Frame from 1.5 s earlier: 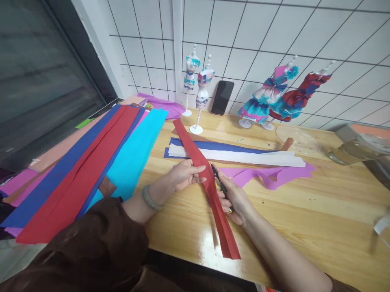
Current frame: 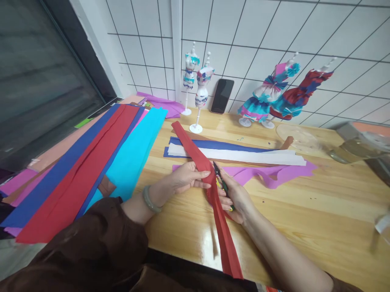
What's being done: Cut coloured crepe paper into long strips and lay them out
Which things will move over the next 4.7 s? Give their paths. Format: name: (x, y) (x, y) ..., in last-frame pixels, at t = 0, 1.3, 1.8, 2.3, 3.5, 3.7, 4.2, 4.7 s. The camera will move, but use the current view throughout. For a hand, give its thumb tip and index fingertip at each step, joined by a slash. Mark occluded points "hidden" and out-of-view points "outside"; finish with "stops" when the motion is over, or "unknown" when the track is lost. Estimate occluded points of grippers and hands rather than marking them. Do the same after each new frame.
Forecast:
narrow red crepe paper strip: (210, 182) (209, 186) (208, 186) (207, 186) (212, 191) stops
left hand: (211, 173)/(213, 169) (209, 168)/(210, 164) (209, 168)/(210, 164) (207, 165)/(208, 161) (213, 174)/(215, 167) (212, 173)/(215, 166) (205, 164)/(206, 161) (209, 168)/(211, 165)
right hand: (220, 170)/(210, 174) (218, 171)/(208, 173) (219, 171)/(212, 166) (218, 171)/(210, 178) (219, 170)/(212, 165) (219, 171)/(214, 162) (217, 173)/(213, 165) (219, 171)/(209, 169)

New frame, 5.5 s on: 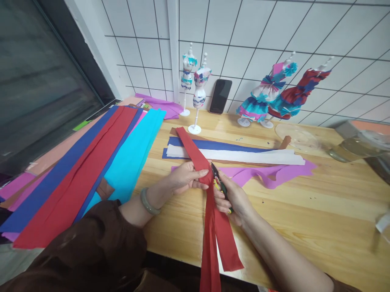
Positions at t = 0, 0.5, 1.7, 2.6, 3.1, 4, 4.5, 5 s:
left hand: (209, 172)/(211, 168) (211, 173)/(213, 168) (198, 159)/(200, 156) (204, 164)/(207, 161) (205, 166)/(207, 163) (207, 170)/(210, 165) (209, 174)/(211, 169) (210, 176)/(212, 172)
right hand: (218, 172)/(213, 185) (217, 172)/(209, 167) (215, 173)/(214, 187) (216, 172)/(215, 185) (217, 173)/(215, 188) (217, 173)/(211, 166) (219, 173)/(210, 167) (218, 173)/(208, 171)

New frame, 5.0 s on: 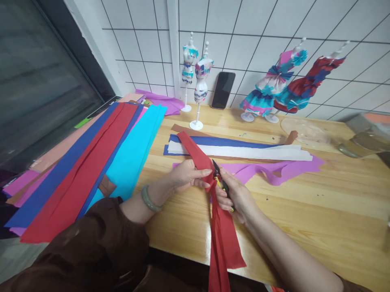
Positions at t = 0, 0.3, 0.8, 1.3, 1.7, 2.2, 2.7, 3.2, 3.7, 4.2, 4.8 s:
narrow red crepe paper strip: (214, 200) (215, 199) (215, 199) (212, 198) (210, 198) (205, 197) (208, 201) stops
left hand: (213, 172)/(215, 168) (213, 172)/(214, 168) (213, 173)/(215, 159) (204, 162)/(203, 146) (194, 149)/(194, 137) (179, 134)/(182, 132) (199, 149)/(204, 149) (203, 158)/(203, 160) (200, 154)/(199, 154) stops
right hand: (221, 169)/(210, 167) (220, 169)/(211, 167) (220, 169)/(211, 165) (220, 169)/(218, 179) (207, 183)/(219, 189) (207, 182)/(211, 185) (206, 183)/(205, 180) (209, 179)/(208, 177) (217, 172)/(209, 172) (216, 173)/(207, 168) (217, 172)/(206, 170)

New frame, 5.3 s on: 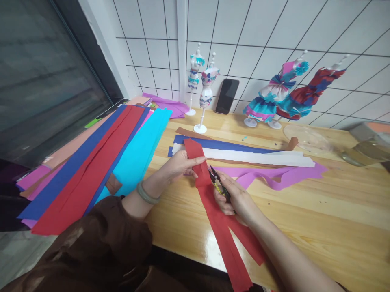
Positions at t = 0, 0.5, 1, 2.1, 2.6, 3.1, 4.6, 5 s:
green and yellow thread snips: (219, 183) (221, 183) (221, 183) (222, 183) (222, 183) (223, 182) (225, 178) (221, 182)
left hand: (206, 159)/(206, 159) (210, 167)/(210, 165) (213, 174)/(211, 172) (215, 177)/(209, 176) (217, 178)/(208, 178) (217, 180)/(212, 174) (205, 157)/(206, 156) (196, 147)/(201, 147)
right hand: (219, 174)/(209, 173) (221, 174)/(212, 175) (220, 174)/(211, 174) (222, 173)/(212, 167) (222, 172)/(214, 165) (223, 172)/(215, 163) (212, 181)/(222, 190) (210, 183)/(211, 189)

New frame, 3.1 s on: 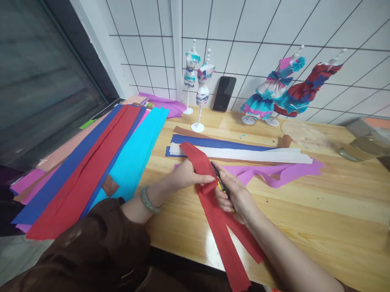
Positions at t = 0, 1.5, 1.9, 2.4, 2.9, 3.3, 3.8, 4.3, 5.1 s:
left hand: (214, 179)/(209, 174) (202, 156)/(203, 155) (193, 147)/(198, 146) (196, 150)/(198, 149) (200, 155)/(202, 158) (202, 158)/(206, 162) (201, 157)/(204, 160) (201, 157)/(204, 159) (204, 163)/(209, 163)
right hand: (220, 171)/(212, 162) (209, 181)/(220, 189) (207, 183)/(208, 189) (221, 171)/(210, 181) (221, 174)/(207, 185) (221, 173)/(208, 187) (220, 173)/(209, 187) stops

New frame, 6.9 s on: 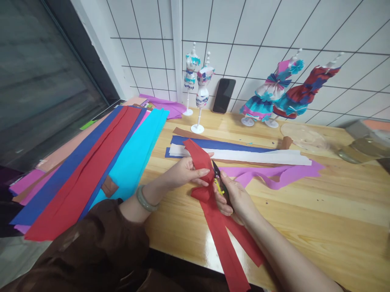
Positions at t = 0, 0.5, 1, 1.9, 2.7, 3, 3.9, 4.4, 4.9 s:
left hand: (210, 172)/(215, 164) (211, 174)/(212, 152) (202, 156)/(207, 155) (208, 164)/(210, 163) (208, 163)/(211, 162) (208, 163)/(211, 162) (209, 167)/(213, 168) (211, 169)/(214, 169) (212, 170)/(214, 171)

